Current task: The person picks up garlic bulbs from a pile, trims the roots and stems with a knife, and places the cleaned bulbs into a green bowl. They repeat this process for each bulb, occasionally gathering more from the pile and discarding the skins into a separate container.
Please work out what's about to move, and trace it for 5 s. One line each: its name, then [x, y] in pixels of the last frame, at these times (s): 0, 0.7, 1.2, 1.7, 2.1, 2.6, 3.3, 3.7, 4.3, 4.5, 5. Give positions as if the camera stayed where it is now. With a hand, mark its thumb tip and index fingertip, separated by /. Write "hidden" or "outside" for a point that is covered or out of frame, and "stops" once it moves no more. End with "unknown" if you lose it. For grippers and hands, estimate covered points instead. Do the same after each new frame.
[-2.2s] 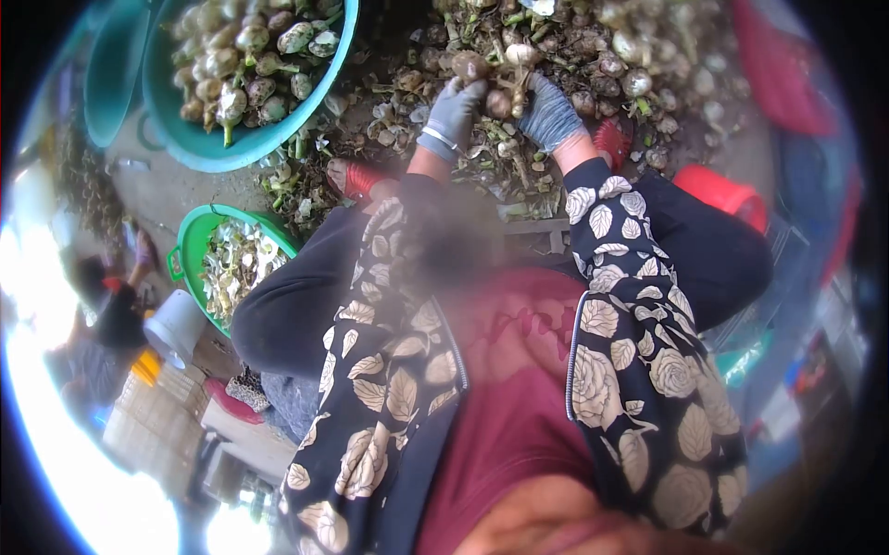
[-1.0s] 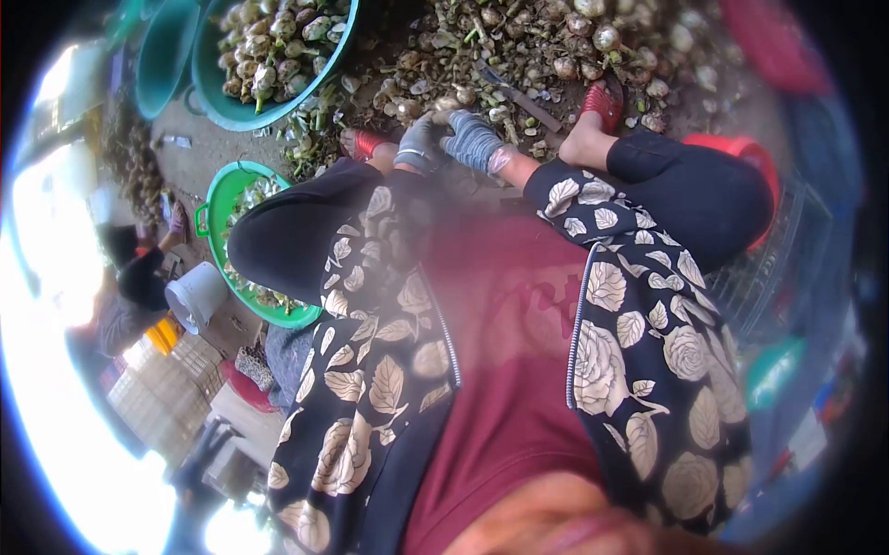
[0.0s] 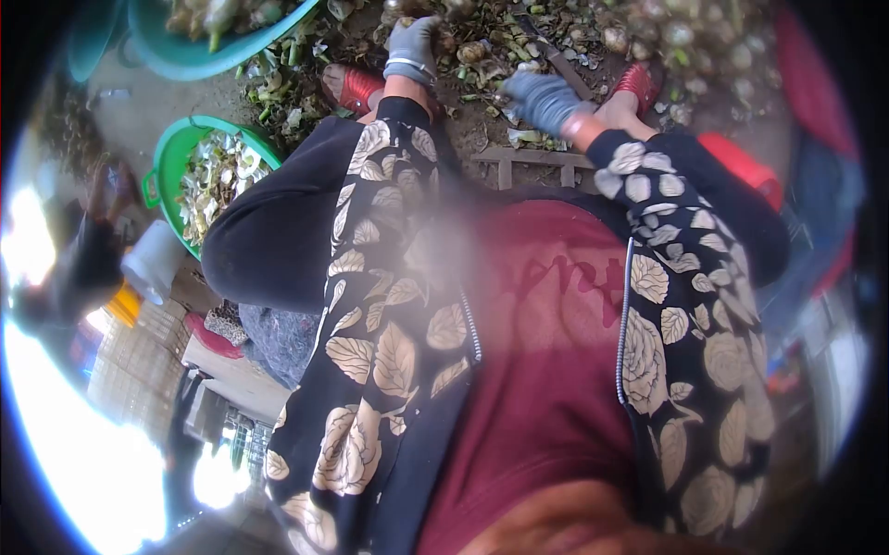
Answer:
knife with curved metal blade: [553, 55] [553, 55] [553, 55] [553, 55] [553, 55] [536, 37] [512, 13] [538, 43] [509, 50] [508, 87] [531, 81]
garlic bulb: hidden hidden [574, 18] outside [805, 223] hidden hidden hidden hidden hidden hidden
garlic bulb: hidden hidden hidden hidden hidden hidden [445, 24] [474, 36] [487, 56] [493, 60] [502, 48]
left hand: [432, 19]/[429, 16] [442, 39]/[414, 34] [604, 71]/outside [575, 9]/outside outside [453, 2]/outside [444, 23]/[421, 30] [481, 44]/[455, 27] [498, 70]/[506, 51] [482, 82]/[505, 65] [497, 90]/[512, 81]
right hand: [520, 95]/[509, 87] [515, 67]/[516, 64] [584, 42]/[561, 40] [611, 51]/[614, 20] [807, 244]/[813, 232] outside [532, 40]/[539, 19] [551, 66]/[561, 55] [551, 81]/[559, 55] [550, 96]/[555, 64] [551, 92]/[566, 66]

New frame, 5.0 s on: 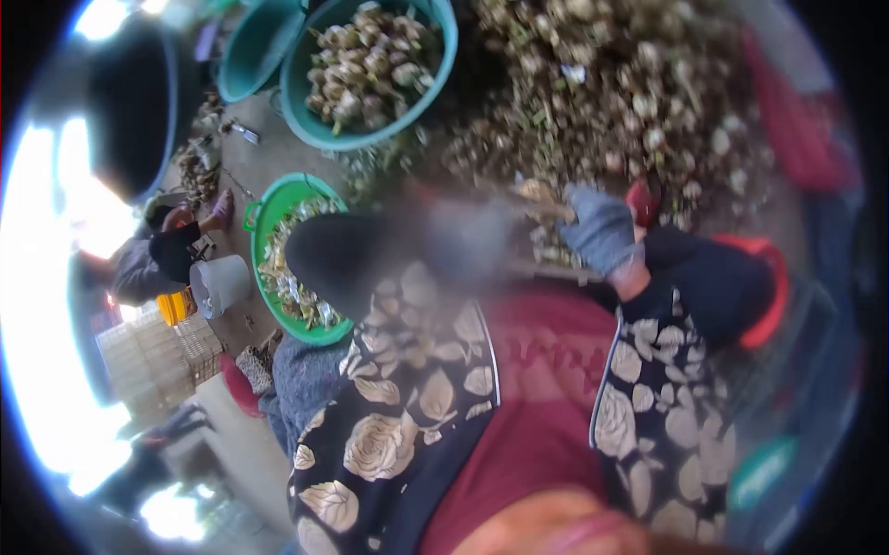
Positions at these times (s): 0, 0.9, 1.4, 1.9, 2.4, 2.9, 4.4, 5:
knife with curved metal blade: [535, 208] [585, 136] [538, 190] [550, 198] [554, 162] [582, 152] hidden [538, 189]
left hand: [526, 225]/[538, 219] [533, 214]/[545, 181] [546, 226]/[544, 195] [551, 225]/[539, 199] [529, 218]/[527, 200] [474, 131]/[464, 137] [560, 230]/[561, 207] [528, 240]/[531, 238]
right hand: [556, 222]/[568, 202] [569, 178]/[560, 175] [566, 207]/[573, 193] [567, 210]/[573, 200] [543, 195]/[545, 202] [568, 196]/[559, 197] [588, 198]/[596, 193] [579, 216]/[585, 207]

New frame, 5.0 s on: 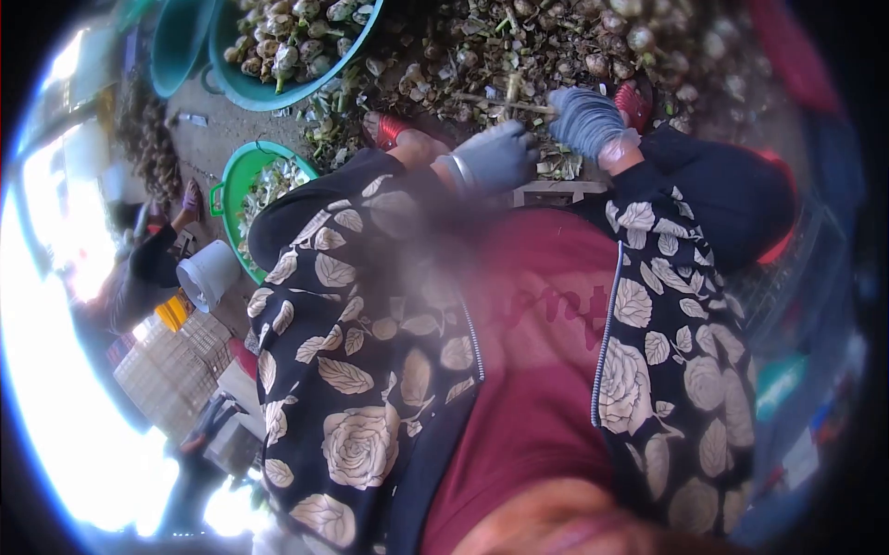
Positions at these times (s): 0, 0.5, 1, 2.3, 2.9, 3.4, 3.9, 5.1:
knife with curved metal blade: [511, 104] [555, 55] [526, 71] [511, 101] [538, 61] [523, 67] [519, 93] hidden
garlic bulb: hidden hidden [508, 68] [504, 107] hidden hidden hidden hidden
garlic bulb: hidden hidden hidden hidden hidden [507, 65] [525, 85] hidden
left hand: [509, 163]/[512, 160] [469, 66]/[454, 61] [513, 83]/[514, 62] [522, 112]/[519, 111] [433, 55]/[439, 39] [522, 81]/[516, 63] [540, 104]/[541, 96] outside
right hand: [563, 128]/[568, 117] [556, 95]/[564, 100] [546, 92]/[557, 84] [536, 105]/[546, 97] [534, 104]/[549, 115] [541, 87]/[553, 81] [564, 121]/[565, 86] [567, 100]/[580, 100]

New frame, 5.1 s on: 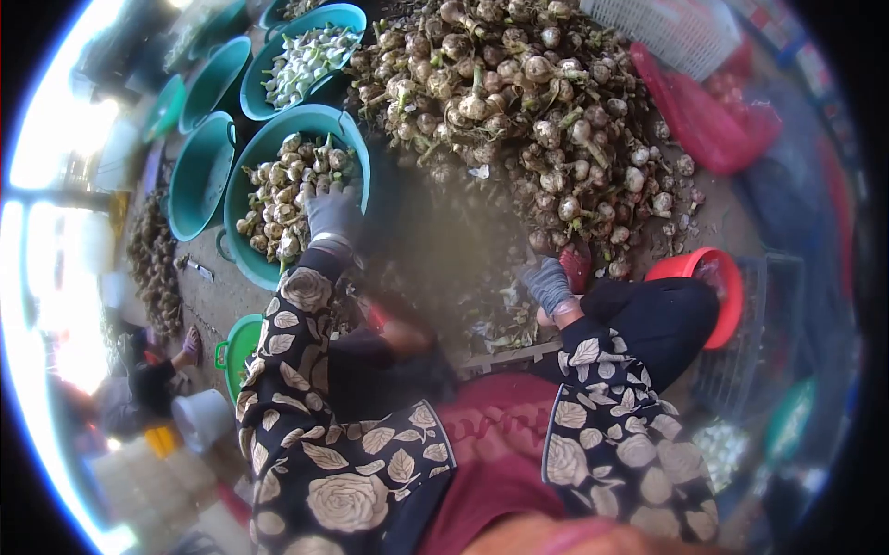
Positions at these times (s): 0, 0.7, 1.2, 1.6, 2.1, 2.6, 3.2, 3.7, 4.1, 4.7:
knife with curved metal blade: hidden [521, 220] [516, 219] [510, 219] [481, 302] [527, 274] [614, 189] [574, 205] [509, 209] [479, 288]
garlic bulb: hidden hidden hidden [474, 265] [480, 295] hidden hidden hidden hidden hidden
garlic bulb: hidden hidden hidden hidden hidden hidden hidden hidden [493, 238] [494, 277]
left hand: [355, 206]/[354, 195] [494, 160]/[479, 134] [506, 244]/[521, 246] [486, 285]/[481, 248] [500, 322]/[498, 291] [487, 321]/[500, 306] [391, 218]/[380, 200] [519, 263]/[514, 255] [506, 257]/[491, 221] [510, 305]/[498, 266]
right hand: [516, 280]/[527, 276] [518, 266]/[518, 269] [528, 265]/[522, 270] [501, 266]/[508, 261] [508, 300]/[513, 287] [522, 285]/[532, 278] [584, 215]/[588, 219] [547, 227]/[553, 231] [504, 256]/[510, 253] [515, 295]/[519, 278]

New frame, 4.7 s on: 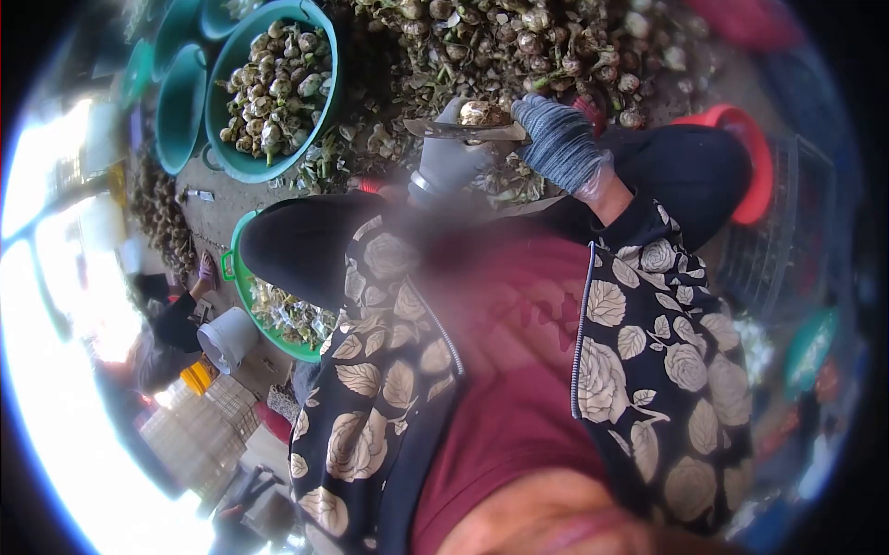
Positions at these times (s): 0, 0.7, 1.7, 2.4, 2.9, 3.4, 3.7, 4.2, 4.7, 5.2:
knife with curved metal blade: [468, 132] [512, 64] hidden [494, 52] [468, 147] [507, 97] [527, 73] [544, 18] outside [544, 53]
garlic bulb: hidden hidden hidden [483, 106] [475, 126] [493, 195] [456, 167] hidden hidden hidden
garlic bulb: hidden hidden hidden hidden hidden hidden hidden hidden outside [456, 118]
left hand: [508, 147]/[486, 103] [507, 155]/[458, 95] [379, 104]/[391, 99] [506, 132]/[482, 87] [498, 165]/[491, 122] [486, 196]/[486, 152] [486, 194]/[465, 144] [415, 155]/[424, 151] [378, 79]/[385, 77] [464, 152]/[458, 89]
right hand: [515, 137]/[517, 115] [502, 126]/[493, 112] [535, 18]/outside [513, 86]/[500, 99] [517, 149]/[515, 123] [539, 98]/[552, 92] [523, 111]/[534, 105] [543, 100]/[551, 90] [537, 6]/[546, 10] [526, 111]/[532, 102]

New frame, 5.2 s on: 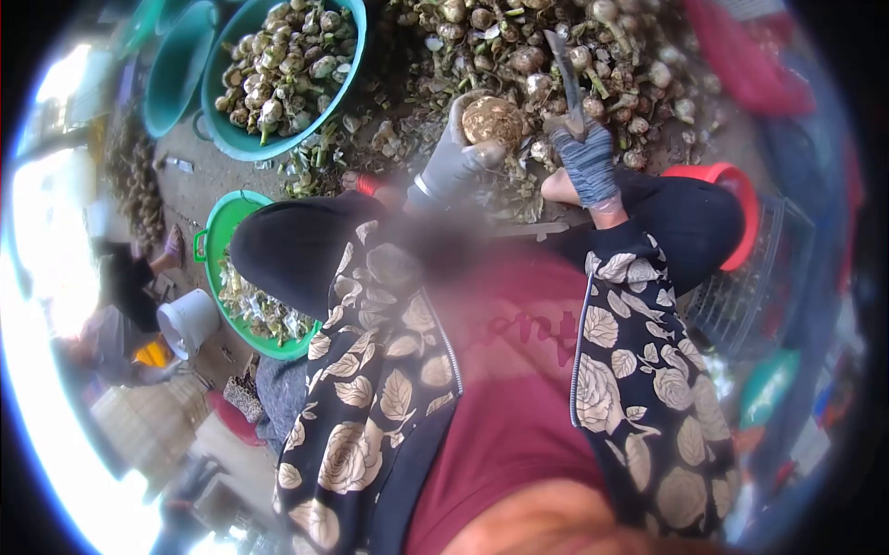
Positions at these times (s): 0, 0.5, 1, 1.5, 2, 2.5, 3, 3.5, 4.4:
knife with curved metal blade: [569, 83] [482, 149] [564, 94] [554, 58] [546, 33] [546, 56] [483, 135] [507, 150] [477, 168]
garlic bulb: [492, 122] [499, 133] [479, 161] hidden hidden hidden hidden hidden hidden
garlic bulb: hidden hidden hidden hidden hidden [498, 83] [496, 121] [522, 156] [465, 180]
left hand: [501, 151]/[493, 98] [519, 168]/[504, 122] [506, 187]/[487, 142] [449, 178]/[453, 175] [432, 106]/[425, 92] [520, 108]/[504, 76] [521, 168]/[513, 122] [548, 199]/[540, 159] [490, 206]/[470, 158]
right hand: [544, 131]/[549, 123] [532, 157]/[535, 139] [562, 114]/[572, 107] [539, 141]/[541, 130] [521, 52]/[543, 47] [521, 85]/[518, 82] [546, 148]/[542, 120] [542, 153]/[546, 139] [517, 179]/[521, 160]

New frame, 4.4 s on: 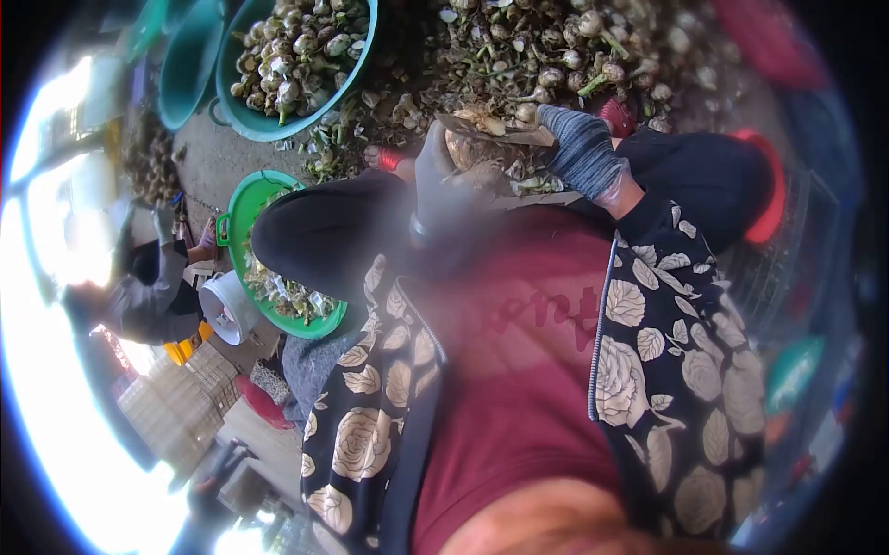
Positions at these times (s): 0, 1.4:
knife with curved metal blade: [493, 132] [657, 31]
left hand: [503, 164]/[482, 119] [537, 87]/[553, 83]
right hand: [537, 142]/[539, 122] [631, 59]/[640, 71]

